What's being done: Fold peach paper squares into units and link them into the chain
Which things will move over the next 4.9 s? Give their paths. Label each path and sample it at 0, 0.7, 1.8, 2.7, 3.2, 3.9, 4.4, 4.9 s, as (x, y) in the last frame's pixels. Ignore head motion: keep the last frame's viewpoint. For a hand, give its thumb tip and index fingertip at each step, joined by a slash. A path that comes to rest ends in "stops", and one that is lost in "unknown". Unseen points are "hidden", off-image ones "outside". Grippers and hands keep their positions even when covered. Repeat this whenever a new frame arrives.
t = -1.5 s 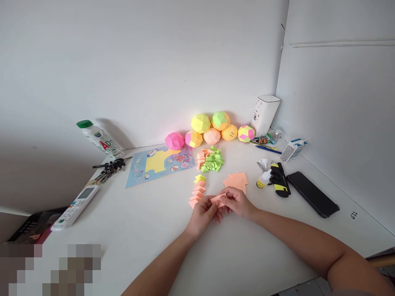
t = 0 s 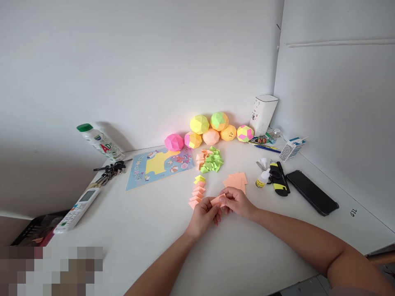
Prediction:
folded peach paper square: (217, 200) (218, 201) (220, 203) (212, 208) (210, 214) (212, 211) (211, 213) (210, 217)
left hand: (221, 203)/(221, 204) (223, 204)/(218, 203) (225, 206)/(223, 199) (213, 210)/(214, 208) (213, 219)/(216, 221) (205, 211)/(212, 211) (209, 217)/(212, 207) (208, 213)/(212, 215)
right hand: (219, 198)/(220, 199) (221, 207)/(217, 195) (227, 208)/(219, 196) (222, 200)/(218, 195) (216, 214)/(212, 205) (219, 211)/(211, 207) (217, 218)/(208, 205) (217, 226)/(213, 212)

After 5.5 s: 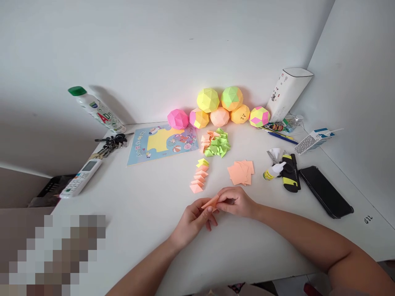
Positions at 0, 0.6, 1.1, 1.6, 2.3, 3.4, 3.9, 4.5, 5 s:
left hand: (214, 205)/(218, 204) (214, 204)/(215, 210) (216, 204)/(218, 207) (216, 204)/(219, 205) (216, 204)/(218, 208) (212, 203)/(211, 197) (216, 206)/(216, 203) (212, 204)/(217, 205) (210, 200)/(209, 207)
right hand: (217, 206)/(219, 209) (217, 204)/(219, 205) (216, 203)/(218, 204) (216, 201)/(219, 202) (217, 200)/(220, 201) (220, 204)/(215, 193) (219, 205)/(215, 197) (218, 201)/(222, 201) (218, 209)/(223, 209)

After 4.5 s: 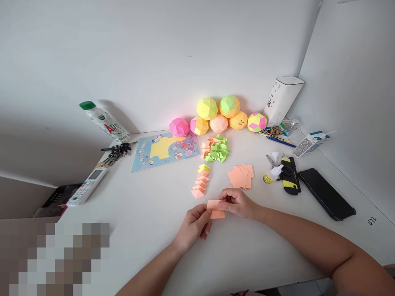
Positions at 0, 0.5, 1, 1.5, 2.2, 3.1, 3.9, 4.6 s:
right hand: (219, 205)/(222, 205) (219, 213)/(224, 214) (220, 208)/(219, 209) (218, 218)/(214, 212) (218, 212)/(217, 213) (218, 208)/(216, 208) (217, 206)/(216, 206) (218, 203)/(216, 204)

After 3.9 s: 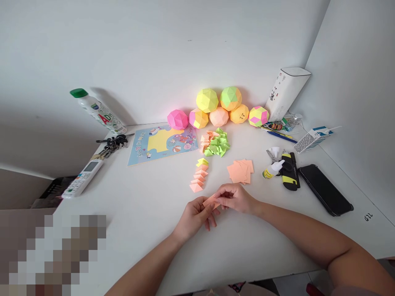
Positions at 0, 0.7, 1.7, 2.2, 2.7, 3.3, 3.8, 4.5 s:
left hand: (216, 202)/(217, 208) (216, 202)/(214, 209) (213, 205)/(215, 208) (211, 211)/(215, 203) (215, 210)/(216, 202) (207, 210)/(203, 217) (211, 201)/(200, 202) (208, 201)/(204, 197)
right hand: (216, 200)/(214, 201) (217, 198)/(215, 198) (219, 209)/(226, 208) (222, 208)/(225, 207) (215, 204)/(220, 209) (218, 197)/(229, 201) (218, 199)/(214, 199) (222, 201)/(213, 192)

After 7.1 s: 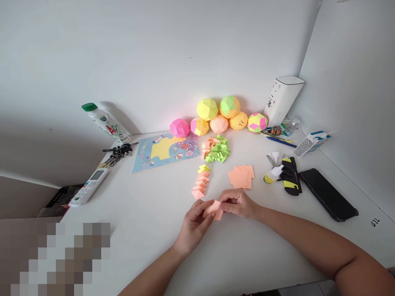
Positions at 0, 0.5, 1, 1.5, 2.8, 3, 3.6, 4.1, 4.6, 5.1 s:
folded peach paper square: (215, 210) (215, 211) (216, 212) (216, 211) (217, 213) (217, 213) (218, 213) (218, 216) (220, 216) (217, 213)
left hand: (212, 213)/(216, 202) (215, 213)/(220, 207) (216, 214)/(221, 214) (217, 214)/(220, 212) (214, 209)/(212, 215) (214, 208)/(211, 216) (207, 206)/(206, 211) (214, 211)/(213, 217) (216, 213)/(213, 218) (207, 209)/(206, 216)
right hand: (220, 207)/(222, 209) (219, 206)/(219, 204) (219, 208)/(220, 207) (220, 204)/(222, 205) (218, 208)/(215, 211) (218, 208)/(216, 211) (218, 206)/(216, 209) (216, 211)/(214, 211) (220, 213)/(217, 214) (222, 206)/(225, 207)

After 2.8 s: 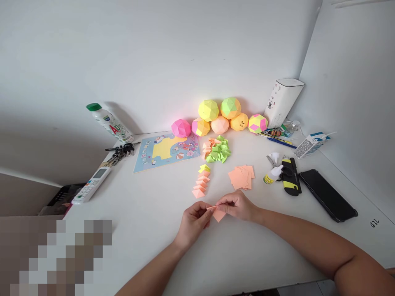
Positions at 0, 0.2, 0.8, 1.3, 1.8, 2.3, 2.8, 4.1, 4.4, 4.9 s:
left hand: (214, 208)/(212, 214) (214, 207)/(211, 215) (207, 205)/(207, 210) (214, 210)/(213, 216) (216, 212)/(213, 217) (207, 208)/(206, 214) (202, 205)/(203, 213) (208, 207)/(204, 199) (212, 212)/(211, 200) (212, 212)/(213, 198)
right hand: (218, 207)/(216, 210) (218, 207)/(216, 210) (218, 205)/(216, 208) (217, 210)/(214, 211) (220, 212)/(218, 214) (223, 205)/(225, 207) (222, 198)/(221, 202) (219, 207)/(214, 205) (220, 212)/(214, 202) (218, 209)/(213, 200)

